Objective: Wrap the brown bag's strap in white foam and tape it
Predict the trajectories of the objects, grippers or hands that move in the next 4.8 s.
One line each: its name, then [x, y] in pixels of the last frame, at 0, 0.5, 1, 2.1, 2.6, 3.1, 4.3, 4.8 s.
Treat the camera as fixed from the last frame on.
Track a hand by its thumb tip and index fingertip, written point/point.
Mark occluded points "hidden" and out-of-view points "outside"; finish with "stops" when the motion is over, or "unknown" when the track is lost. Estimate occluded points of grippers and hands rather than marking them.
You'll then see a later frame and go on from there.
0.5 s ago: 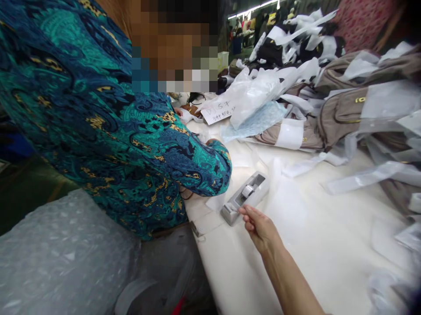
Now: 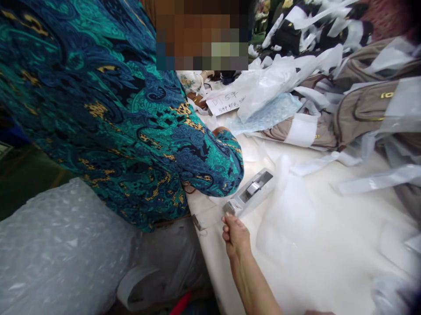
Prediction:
right hand: [224, 211]/[227, 217] outside outside outside outside outside [266, 222]/[263, 218] [225, 210]/[227, 214]

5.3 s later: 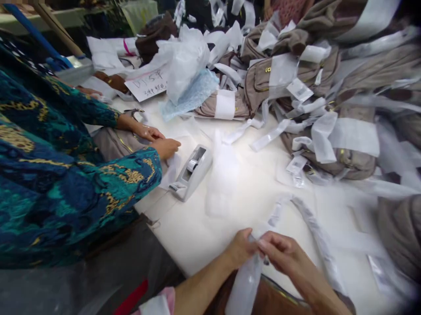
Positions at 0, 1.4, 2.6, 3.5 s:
brown shoulder bag: [276, 303] outside outside outside
white foam strip: [249, 271] [260, 276] [278, 279] [280, 273]
left hand: [265, 242]/[262, 241] [268, 242]/[263, 246] [275, 244]/[274, 235] [286, 232]/[278, 241]
right hand: [252, 242]/[256, 257] [284, 262]/[277, 256] [289, 256]/[275, 246] [356, 304]/[372, 295]

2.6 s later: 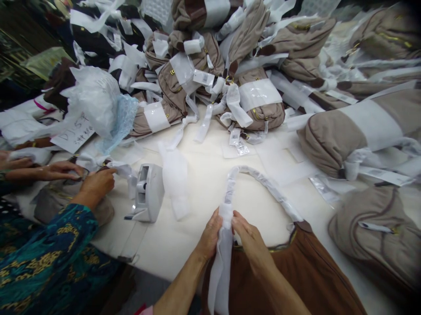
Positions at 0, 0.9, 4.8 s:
brown shoulder bag: [280, 280] [269, 286] [353, 292]
white foam strip: [224, 245] [226, 242] [377, 246]
left hand: [223, 216]/[227, 209] [223, 202]/[227, 212] unknown
right hand: [231, 220]/[226, 218] [297, 225]/[309, 211] outside

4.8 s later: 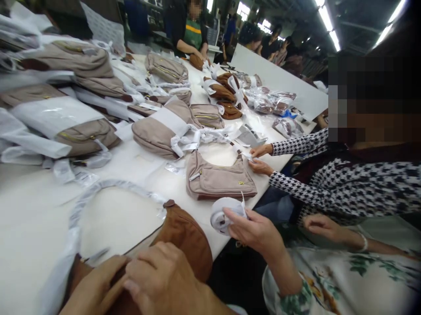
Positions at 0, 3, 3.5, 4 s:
coiled brown strap in white foam: hidden [303, 225] [299, 232] [295, 242]
right hand: [244, 220]/[218, 217] [316, 157]/[306, 164] unknown

